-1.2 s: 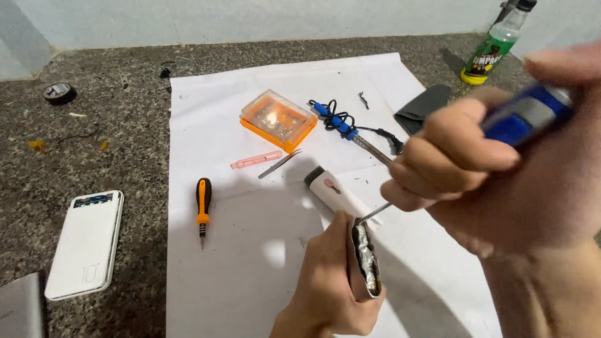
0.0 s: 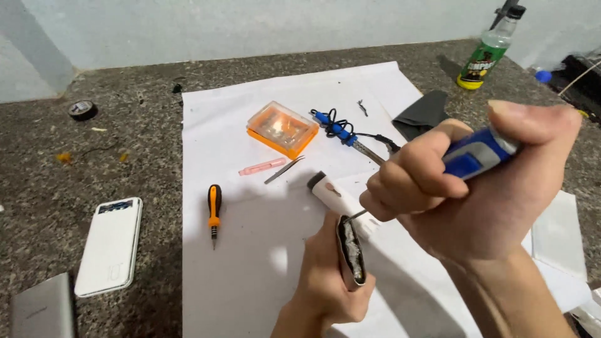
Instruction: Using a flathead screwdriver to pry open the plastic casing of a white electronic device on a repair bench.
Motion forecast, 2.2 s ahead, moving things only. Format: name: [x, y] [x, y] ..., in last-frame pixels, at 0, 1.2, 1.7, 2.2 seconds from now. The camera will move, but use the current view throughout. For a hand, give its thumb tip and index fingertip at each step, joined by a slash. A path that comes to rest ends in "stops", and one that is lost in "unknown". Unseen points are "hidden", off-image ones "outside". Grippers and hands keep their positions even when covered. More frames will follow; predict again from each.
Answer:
blue and gray flathead screwdriver: [439, 171] [435, 168] [450, 186] [425, 172]
open white device casing with silver battery: [351, 252] [339, 253] [345, 253] [361, 254]
left hand: [362, 270]/[348, 244] [351, 270]/[337, 249] [352, 272]/[345, 248] [363, 272]/[351, 250]
right hand: [499, 121]/[465, 188] [487, 112]/[451, 180] [524, 140]/[481, 196] [480, 117]/[462, 182]

